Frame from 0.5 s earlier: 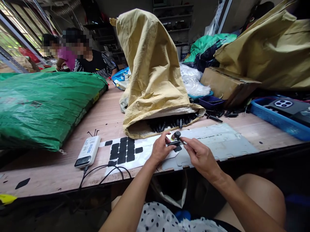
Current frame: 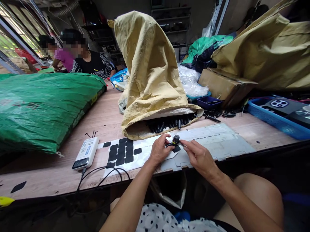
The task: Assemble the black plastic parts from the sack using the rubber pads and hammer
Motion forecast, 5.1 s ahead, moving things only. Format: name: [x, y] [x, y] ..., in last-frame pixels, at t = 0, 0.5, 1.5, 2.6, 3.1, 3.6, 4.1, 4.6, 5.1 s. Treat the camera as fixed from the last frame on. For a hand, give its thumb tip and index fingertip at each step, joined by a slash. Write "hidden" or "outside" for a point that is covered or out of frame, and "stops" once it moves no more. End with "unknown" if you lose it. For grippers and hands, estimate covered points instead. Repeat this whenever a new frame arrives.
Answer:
small hammer with black handle: [192, 153] [230, 145] stops
black plastic part: [171, 144] [166, 137] [173, 144] [175, 145] [176, 146] [175, 147] [174, 147] hidden hidden
left hand: [173, 146]/[172, 137] [171, 141]/[168, 137] [173, 146]/[173, 141] [171, 142]/[170, 149] [172, 143]/[173, 147] [173, 145]/[173, 150] [175, 145]/[175, 146] [176, 192]/[178, 187] [160, 131]/[161, 130]
right hand: [188, 146]/[181, 139] [215, 133]/[214, 129] [175, 147]/[176, 145] [173, 148]/[176, 146] [173, 148]/[176, 147] [174, 148]/[178, 150] [211, 130]/[214, 128] stops

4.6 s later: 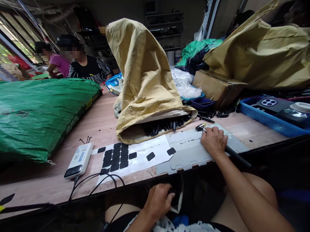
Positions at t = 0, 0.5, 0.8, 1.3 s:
left hand: [173, 196]/[175, 192] [155, 135]/[156, 133] [148, 128]/[147, 126] [165, 146]/[163, 144]

